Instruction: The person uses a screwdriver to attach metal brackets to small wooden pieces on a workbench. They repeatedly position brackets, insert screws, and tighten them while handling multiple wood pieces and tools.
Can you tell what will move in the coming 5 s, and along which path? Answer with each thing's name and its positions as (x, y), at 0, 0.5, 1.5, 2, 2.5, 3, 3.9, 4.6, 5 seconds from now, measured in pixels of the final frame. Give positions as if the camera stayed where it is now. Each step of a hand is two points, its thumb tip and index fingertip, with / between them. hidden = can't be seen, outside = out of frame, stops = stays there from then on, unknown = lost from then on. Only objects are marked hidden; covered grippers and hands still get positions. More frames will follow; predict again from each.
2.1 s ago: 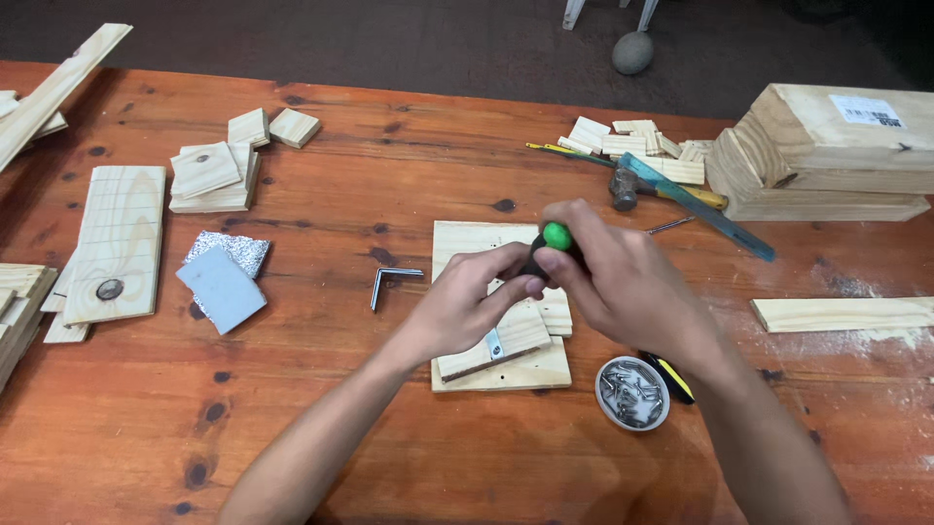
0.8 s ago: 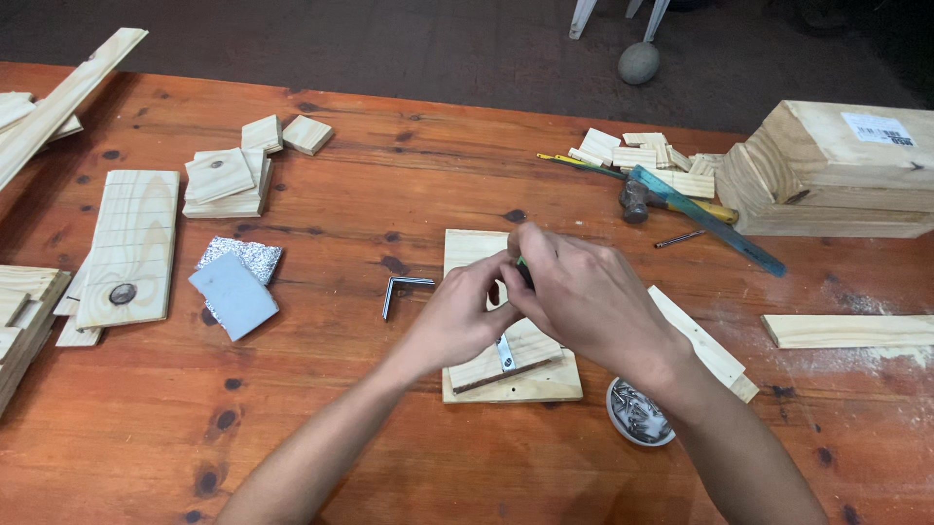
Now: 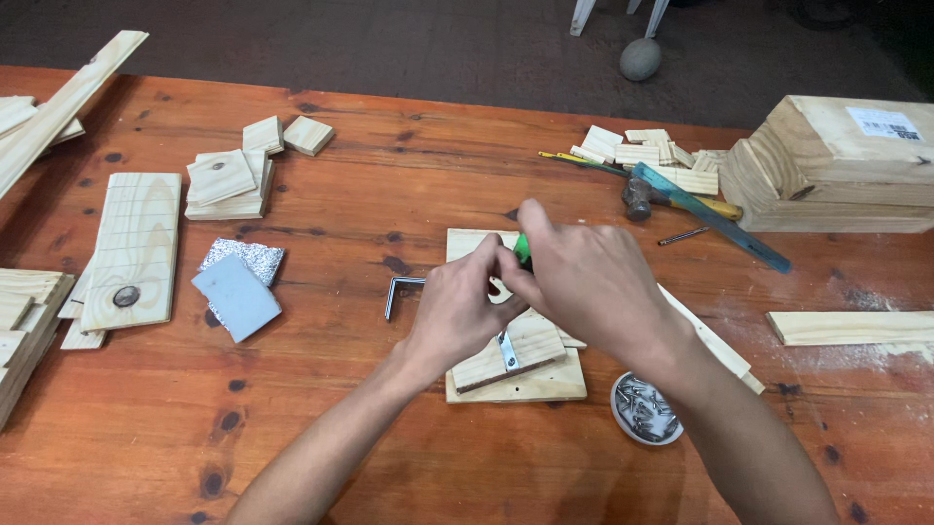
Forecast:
green and black screwdriver: (521, 260) (534, 279) (525, 279) (526, 280) (527, 280) (522, 284) (460, 323) (476, 360) (515, 346)
left hand: (521, 300)/(502, 278) (533, 305)/(524, 298) (521, 306)/(519, 276) (527, 313)/(521, 296) (515, 304)/(504, 287) (508, 303)/(514, 290) (477, 313)/(474, 328) (495, 347)/(492, 366) (534, 349)/(531, 357)
right hand: (508, 260)/(536, 250) (512, 292)/(514, 244) (510, 273)/(521, 257) (495, 284)/(542, 273) (487, 276)/(526, 226) (491, 284)/(505, 232) (495, 342)/(516, 335) (603, 382)/(600, 370) (624, 367)/(622, 344)

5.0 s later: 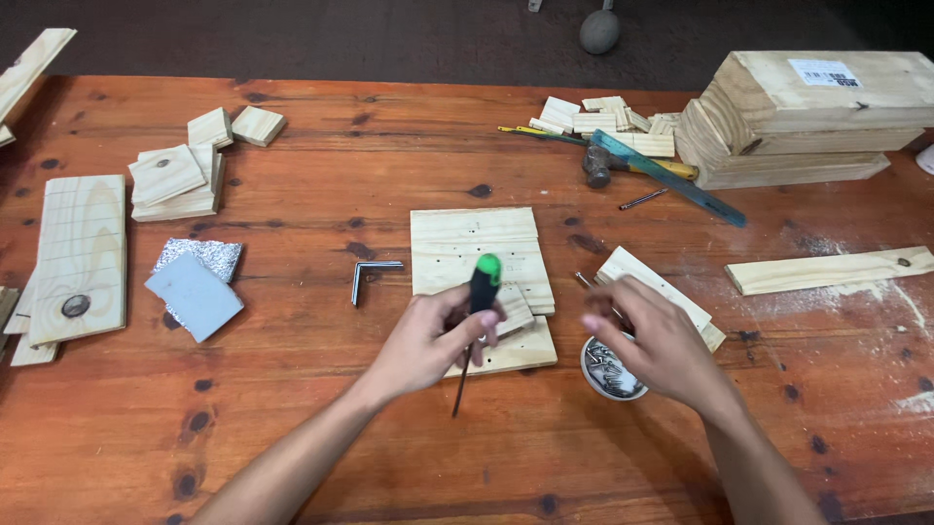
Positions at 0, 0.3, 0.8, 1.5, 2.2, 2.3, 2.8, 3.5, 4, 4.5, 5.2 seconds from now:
green and black screwdriver: (476, 314) (523, 260) (501, 248) (487, 263) (485, 260) (490, 267) (482, 262) (488, 266) (484, 266) (485, 261) (494, 264)
left hand: (495, 314)/(494, 323) (514, 279)/(519, 296) (502, 257)/(498, 271) (486, 283)/(482, 282) (485, 278)/(498, 272) (491, 282)/(489, 274) (504, 292)/(494, 281) (486, 294)/(489, 250) (485, 277)/(466, 268) (486, 283)/(482, 281) (498, 283)/(492, 275)
right hand: (586, 325)/(583, 304) (497, 267)/(522, 235) (479, 238)/(498, 211) (474, 266)/(484, 242) (492, 261)/(467, 221) (483, 274)/(457, 235) (469, 267)/(470, 235) (465, 272)/(487, 245) (468, 272)/(449, 233) (475, 266)/(461, 214) (500, 268)/(480, 238)

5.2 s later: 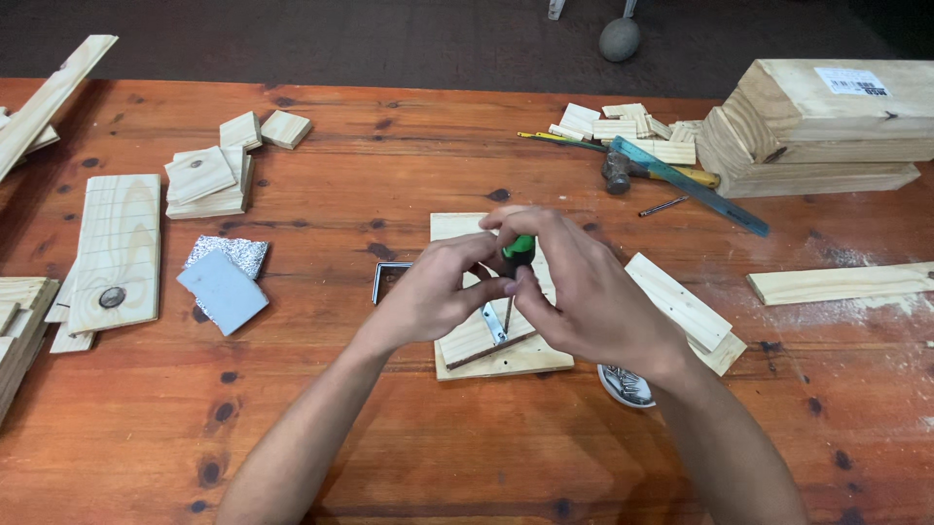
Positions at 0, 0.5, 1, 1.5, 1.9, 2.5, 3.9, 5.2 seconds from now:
green and black screwdriver: (515, 265) (446, 285) (456, 325) (483, 365) (511, 354) (548, 301) (538, 282) (577, 298)
metal corner bracket: (492, 321) (492, 321) (492, 321) (492, 321) (492, 321) (498, 324) (385, 272) (397, 269)
small drilled wooden planks: (504, 327) (504, 327) (504, 327) (504, 327) (504, 327) (504, 327) (504, 327) (611, 397)
left hand: (518, 285)/(512, 277) (468, 276)/(452, 272) (472, 312)/(464, 315) (498, 360)/(494, 365) (518, 343)/(523, 338) (481, 312)/(473, 299) (452, 315)/(448, 284) (514, 409)/(540, 342)
right hand: (522, 269)/(503, 239) (508, 332)/(520, 324) (503, 336)/(510, 332) (609, 368)/(606, 356) (545, 393)/(548, 386) (545, 313)/(535, 313) (546, 296)/(549, 296) (559, 423)/(563, 347)

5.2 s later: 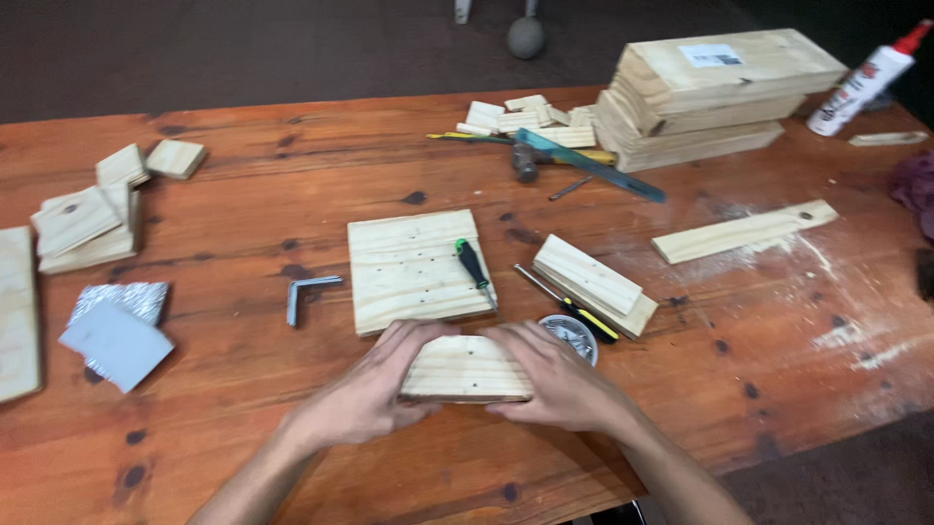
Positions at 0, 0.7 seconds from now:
small drilled wooden planks: (466, 369) (585, 272)
left hand: (439, 405)/(454, 334) (465, 371)/(463, 357)
right hand: (488, 410)/(482, 336) (587, 317)/(616, 257)

